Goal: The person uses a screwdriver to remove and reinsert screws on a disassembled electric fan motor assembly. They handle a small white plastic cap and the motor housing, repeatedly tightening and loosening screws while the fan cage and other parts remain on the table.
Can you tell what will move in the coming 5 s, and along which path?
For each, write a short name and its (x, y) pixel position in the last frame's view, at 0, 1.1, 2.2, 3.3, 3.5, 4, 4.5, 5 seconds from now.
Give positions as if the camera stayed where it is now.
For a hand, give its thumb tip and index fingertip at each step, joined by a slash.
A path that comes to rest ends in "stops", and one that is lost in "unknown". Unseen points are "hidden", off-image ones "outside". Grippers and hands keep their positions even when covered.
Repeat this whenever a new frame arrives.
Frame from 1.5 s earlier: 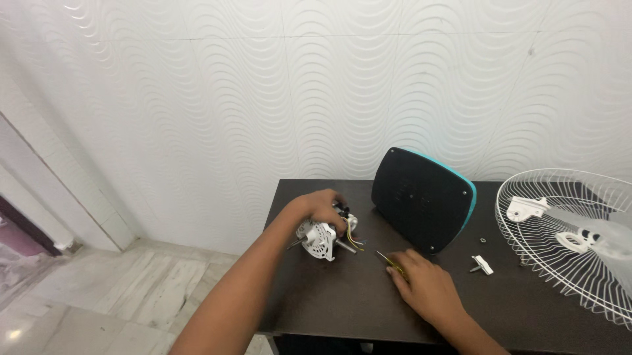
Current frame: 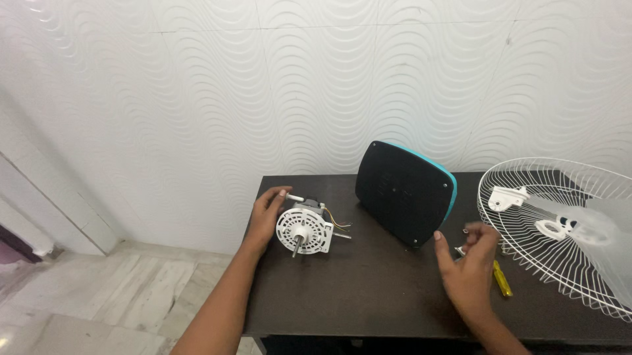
fan motor with white vented cover: (305, 227) (318, 235) (318, 235) (324, 227) (324, 227) (327, 235) (332, 234) (333, 235)
yellow screwdriver: (500, 277) (500, 277) (500, 277) (488, 267) (488, 267) (414, 247) (361, 210) (341, 203)
left hand: (283, 194)/(289, 192) (316, 214)/(326, 212) (318, 214)/(327, 211) (322, 217)/(326, 207) (317, 217)/(325, 206) (325, 221)/(332, 216) (320, 212)/(334, 212) (322, 214)/(335, 210)
right hand: (432, 239)/(465, 223) (340, 244)/(335, 232) (329, 236)/(330, 230) (474, 268)/(498, 269) (483, 272)/(495, 271) (401, 247)/(406, 242) (346, 204)/(354, 212) (332, 184)/(351, 198)

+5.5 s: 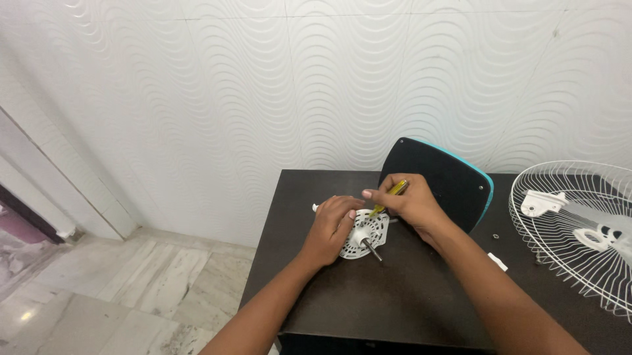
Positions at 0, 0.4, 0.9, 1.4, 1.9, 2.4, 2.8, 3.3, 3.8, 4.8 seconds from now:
yellow screwdriver: (386, 200) (387, 217) (380, 215) (415, 219) (407, 236) (392, 237) (392, 236) (387, 234) (389, 236) (377, 232)
right hand: (369, 193)/(381, 203) (367, 225)/(375, 219) (363, 217)/(369, 211) (417, 191)/(401, 206) (394, 231)/(389, 219) (381, 233)/(376, 224) (384, 231)/(375, 225) (386, 230)/(376, 226) (382, 233)/(372, 226) (374, 237)/(369, 234)

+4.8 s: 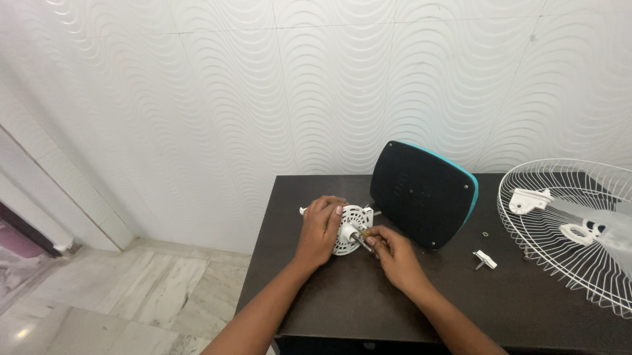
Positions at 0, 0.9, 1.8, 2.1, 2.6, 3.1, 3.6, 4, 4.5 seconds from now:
fan motor with white vented cover: (349, 228) (350, 228) (349, 227) (352, 228) (354, 230) (355, 227) (356, 227) (349, 219) (342, 215)
yellow screwdriver: (369, 235) (369, 236) (383, 239) (389, 227) (364, 210) (365, 199) (374, 201) (401, 213) (394, 220)
left hand: (338, 207)/(345, 208) (342, 209)/(350, 209) (353, 233)/(353, 200) (366, 261)/(359, 205) (371, 261)/(360, 206) (368, 262)/(358, 207) (368, 254)/(359, 208) (363, 239)/(349, 200) (356, 233)/(346, 198)
right hand: (367, 240)/(363, 237) (366, 240)/(363, 235) (372, 241)/(374, 232) (377, 229)/(377, 217) (354, 193)/(376, 202) (348, 167)/(365, 180) (357, 168)/(377, 185) (383, 176)/(378, 184) (346, 219)/(353, 217)

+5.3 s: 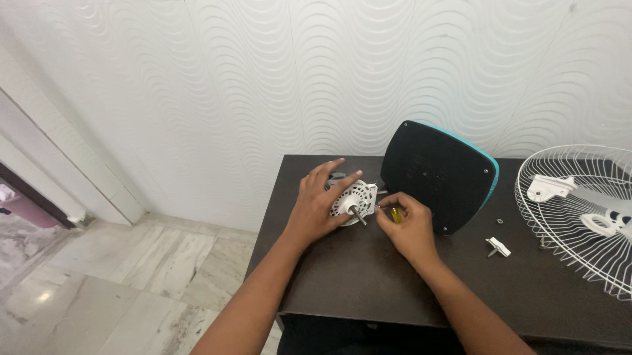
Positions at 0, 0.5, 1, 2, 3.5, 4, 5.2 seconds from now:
fan motor with white vented cover: (352, 199) (342, 187) (351, 194) stops
small metal screw: (378, 208) (384, 204) (372, 191) (362, 194) hidden hidden hidden
left hand: (354, 218)/(357, 180) (347, 193)/(341, 179) (360, 205)/(354, 188) (361, 209)/(358, 192) (358, 211)/(356, 194) (363, 213)/(358, 201) (361, 216)/(356, 201)
right hand: (378, 211)/(381, 206) (386, 207)/(388, 205) (376, 197)/(378, 190) (367, 201)/(371, 194) (372, 205)/(367, 197) (364, 211)/(369, 203) (372, 209)/(378, 196)

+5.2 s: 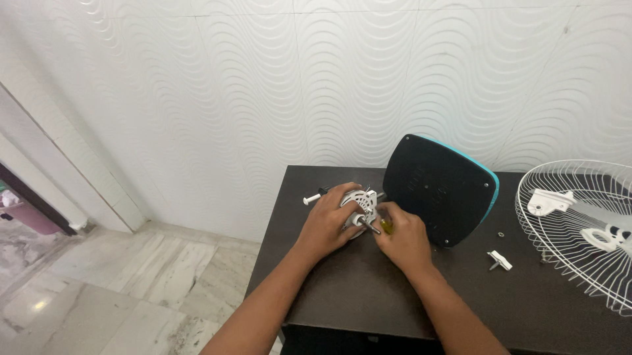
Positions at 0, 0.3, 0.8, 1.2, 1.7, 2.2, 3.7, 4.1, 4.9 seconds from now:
yellow screwdriver: (386, 226) (394, 219) (407, 208) (395, 212) (395, 220) (389, 222) stops
right hand: (373, 221)/(379, 208) (405, 201)/(405, 220) (407, 208)/(419, 209) (403, 212)/(399, 210) (392, 225)/(391, 212) (392, 226)/(390, 217) (389, 231)/(394, 223) stops

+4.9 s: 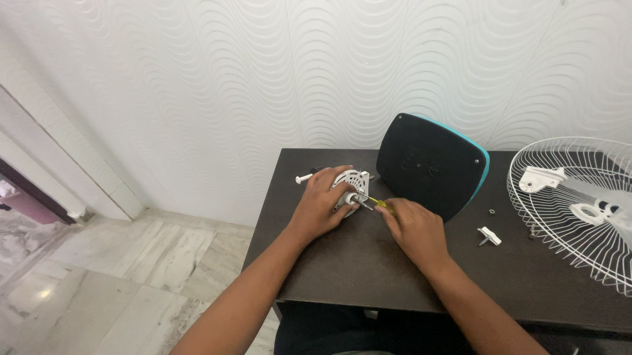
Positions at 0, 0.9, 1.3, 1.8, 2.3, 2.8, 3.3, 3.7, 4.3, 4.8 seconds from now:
yellow screwdriver: (383, 205) (377, 203) (372, 199) (371, 199) (369, 199) (368, 198) (371, 197) (377, 203) (371, 198) (377, 201)
left hand: (358, 208)/(353, 191) (369, 171)/(346, 169) (360, 167)/(347, 174) (359, 170)/(347, 173) stops
right hand: (379, 210)/(388, 203) (377, 211)/(380, 199) (375, 202)/(380, 211) (371, 201)/(375, 201) (373, 204)/(376, 204) (370, 201)/(374, 203) (371, 204)/(376, 199) (379, 210)/(375, 199) (372, 207)/(373, 200) (377, 205)/(377, 199)

